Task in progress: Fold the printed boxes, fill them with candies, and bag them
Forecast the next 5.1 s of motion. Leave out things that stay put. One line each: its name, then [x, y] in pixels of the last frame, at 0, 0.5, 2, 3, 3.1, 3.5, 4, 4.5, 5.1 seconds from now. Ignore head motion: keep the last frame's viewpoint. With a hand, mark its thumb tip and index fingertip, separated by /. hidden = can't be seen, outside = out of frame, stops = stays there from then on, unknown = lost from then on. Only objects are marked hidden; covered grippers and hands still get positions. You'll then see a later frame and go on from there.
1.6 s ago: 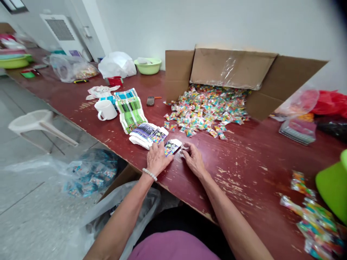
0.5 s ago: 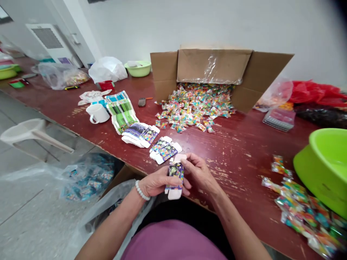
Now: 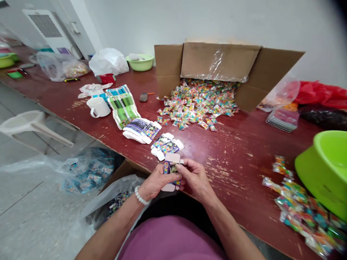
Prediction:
purple printed candy box: [172, 172] [174, 169] [170, 181] [168, 183] [171, 181] [174, 178] [179, 184] [177, 184] [173, 184]
colorful wrapped candy: hidden hidden hidden [195, 143] [198, 146] [196, 154] [184, 169] hidden hidden
left hand: [184, 176]/[182, 175] [175, 170]/[169, 153] [166, 161]/[180, 167] [166, 173]/[166, 168] [168, 173]/[166, 170] [176, 179]/[174, 169] [180, 183]/[176, 177] [181, 181]/[182, 170] [175, 170]/[178, 171]
right hand: [176, 165]/[175, 167] [181, 162]/[181, 157] [174, 167]/[173, 170] [191, 142]/[189, 140] [195, 145]/[195, 143] [198, 150]/[202, 150] [185, 164]/[188, 164] [182, 165]/[180, 170] [178, 172]/[177, 172]

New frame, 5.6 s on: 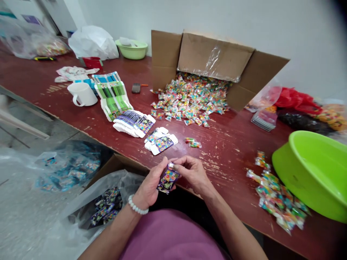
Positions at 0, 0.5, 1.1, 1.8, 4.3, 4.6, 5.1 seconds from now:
purple printed candy box: [168, 178] [160, 175] [115, 190] hidden hidden hidden hidden
purple printed candy box: [164, 144] [164, 144] [164, 144] [163, 143] [171, 168] [170, 174] [168, 176]
left hand: [167, 159]/[177, 160] [162, 159]/[167, 156] [111, 176]/[113, 171] [157, 147]/[156, 139] [173, 170]/[167, 152] [171, 166]/[170, 161] [167, 161]/[174, 164]
right hand: [172, 166]/[175, 168] [158, 193]/[163, 162] [165, 145]/[171, 132] [168, 147]/[170, 138] [178, 158]/[177, 154] [177, 159]/[178, 157] [176, 163]/[174, 163]

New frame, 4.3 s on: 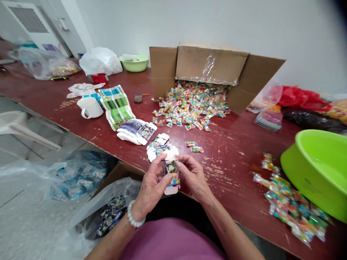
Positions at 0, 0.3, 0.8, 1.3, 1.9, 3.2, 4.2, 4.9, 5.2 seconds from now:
purple printed candy box: [172, 174] [171, 180] [170, 183] [171, 184] [173, 180] [178, 191] [170, 187] [166, 189] [131, 191]
colorful wrapped candy: [197, 149] [197, 149] [197, 149] [197, 149] [197, 149] [183, 179] hidden hidden hidden
left hand: [174, 176]/[168, 159] [171, 172]/[171, 167] [167, 167]/[175, 170] [166, 165]/[179, 183] [174, 168]/[178, 163] [182, 194]/[185, 184] [171, 165]/[180, 172] [172, 169]/[179, 166] [135, 181]/[135, 175]
right hand: [177, 163]/[177, 160] [176, 165]/[178, 163] [175, 169]/[174, 169] [173, 167]/[174, 171] [184, 160]/[181, 162] [182, 169]/[182, 168] [177, 177]/[176, 178] [171, 182]/[169, 180] [171, 159]/[171, 146]

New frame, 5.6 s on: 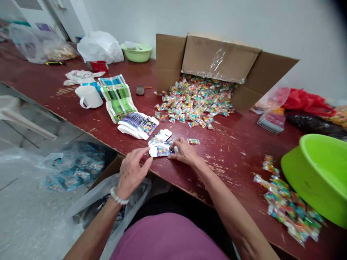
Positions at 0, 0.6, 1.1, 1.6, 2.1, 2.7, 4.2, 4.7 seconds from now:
purple printed candy box: [163, 150] [166, 155] [169, 160] [168, 160] [171, 165] [177, 174] [181, 182] [180, 182]
purple printed candy box: hidden hidden [167, 147] [169, 152] [174, 159] stops
left hand: [151, 157]/[150, 148] [163, 151]/[160, 151] [169, 153]/[166, 160] unknown
right hand: [169, 157]/[170, 148] [171, 159]/[171, 145] [176, 160]/[174, 148] [178, 160]/[175, 153] [193, 168]/[188, 171] [188, 168]/[183, 164] [188, 167]/[187, 165] [187, 167]/[185, 169]

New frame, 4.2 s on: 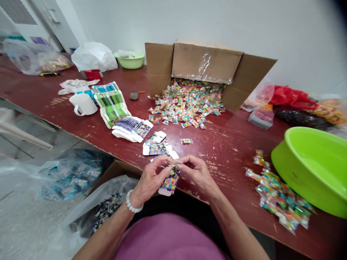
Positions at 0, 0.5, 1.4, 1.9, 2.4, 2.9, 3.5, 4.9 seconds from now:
purple printed candy box: [170, 179] [169, 179] [169, 180] [172, 184] [157, 166] [166, 181] [167, 174] [164, 179]
colorful wrapped candy: [187, 141] [187, 141] [187, 141] [187, 141] [182, 147] [172, 169] hidden hidden
left hand: [172, 168]/[171, 163] [167, 159]/[179, 167] [169, 161]/[181, 169] [176, 175]/[177, 169] [156, 159]/[151, 154] [172, 181]/[173, 172] [165, 159]/[175, 166] [165, 158]/[177, 160]
right hand: [177, 165]/[177, 163] [177, 165]/[176, 167] [176, 166]/[177, 171] [181, 150]/[178, 151] [181, 146]/[185, 149] [174, 168]/[173, 165] [178, 160]/[176, 153] [171, 168]/[170, 171]

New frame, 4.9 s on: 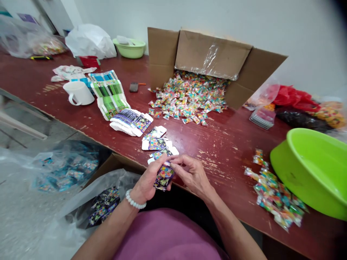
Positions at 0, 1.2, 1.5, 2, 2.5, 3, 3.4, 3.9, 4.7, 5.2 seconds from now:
purple printed candy box: [159, 155] [160, 163] [162, 190] [153, 189] [158, 172] [162, 182] [160, 186] [161, 183] [164, 164] [158, 162]
left hand: [166, 154]/[177, 157] [162, 165]/[159, 152] [174, 184]/[171, 188] [171, 191]/[171, 192] [165, 175]/[160, 161] [165, 175]/[165, 167] [164, 170]/[159, 160] [157, 160]/[173, 163] [166, 155]/[167, 153] [157, 154]/[151, 151]

